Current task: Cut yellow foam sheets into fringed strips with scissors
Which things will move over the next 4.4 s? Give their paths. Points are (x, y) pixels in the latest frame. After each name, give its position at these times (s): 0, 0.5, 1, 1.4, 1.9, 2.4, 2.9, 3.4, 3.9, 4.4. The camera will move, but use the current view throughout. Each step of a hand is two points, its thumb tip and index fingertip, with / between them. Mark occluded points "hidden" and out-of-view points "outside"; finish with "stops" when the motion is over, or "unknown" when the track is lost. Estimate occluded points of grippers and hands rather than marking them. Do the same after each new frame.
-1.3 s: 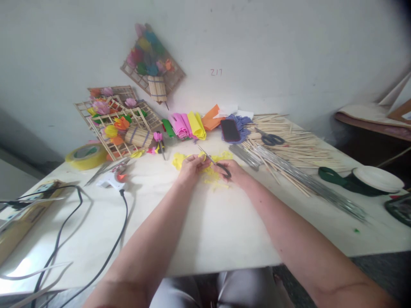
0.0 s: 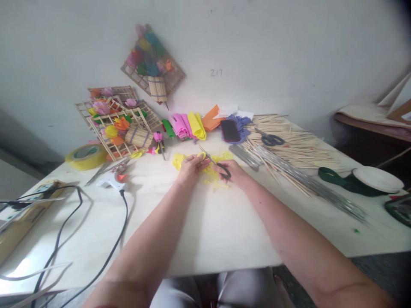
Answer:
black-handled scissors: (216, 164) (216, 164) (216, 164) (216, 163) (215, 163) (216, 163) (216, 163) (216, 164) (224, 159) (230, 158)
small yellow foam piece: (202, 157) (203, 156) (203, 157) (203, 156) (201, 156) (202, 156) (202, 156) (202, 156) (201, 154) (188, 158)
left hand: (204, 156)/(202, 157) (205, 156)/(204, 158) (206, 156)/(204, 158) (205, 156)/(203, 158) (203, 155)/(201, 157) (204, 156)/(203, 157) (205, 156)/(204, 158) (203, 155)/(203, 157) (202, 153)/(202, 154) (192, 154)/(193, 155)
right hand: (212, 168)/(217, 173) (212, 168)/(216, 172) (212, 169)/(219, 173) (212, 168)/(218, 172) (212, 169)/(218, 173) (213, 168)/(219, 172) (213, 168)/(219, 172) (212, 169)/(220, 172) (218, 162)/(221, 165) (223, 165)/(224, 158)

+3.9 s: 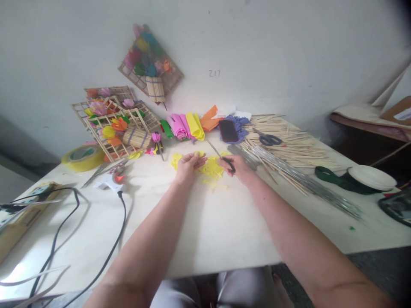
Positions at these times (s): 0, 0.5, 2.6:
black-handled scissors: (223, 159) (229, 158) (233, 152)
small yellow foam piece: (200, 155) (186, 158) hidden
left hand: (200, 154)/(201, 154) (191, 154)/(192, 155) (208, 167)/(211, 160)
right hand: (217, 162)/(219, 165) (221, 165)/(223, 158) (229, 159)/(227, 150)

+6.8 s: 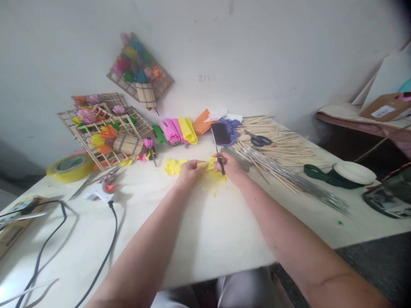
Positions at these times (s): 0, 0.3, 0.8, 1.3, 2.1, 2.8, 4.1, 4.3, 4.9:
black-handled scissors: (219, 157) (222, 155) (219, 161) (218, 169) (216, 167) (215, 168) stops
small yellow foam piece: (203, 164) (199, 164) (194, 160) (191, 158) (196, 161) (196, 161) (194, 161) stops
left hand: (208, 166)/(207, 166) (205, 162)/(203, 163) (194, 158)/(194, 165) (192, 157)/(189, 162) (198, 161)/(195, 163) (197, 162)/(194, 163) (195, 161)/(193, 161) stops
right hand: (212, 165)/(213, 157) (213, 161)/(216, 156) (216, 165)/(217, 168) (218, 174)/(217, 179) (215, 171)/(214, 175) (215, 171)/(214, 175) (214, 172)/(213, 174) (213, 174)/(213, 175) (212, 176)/(215, 177)

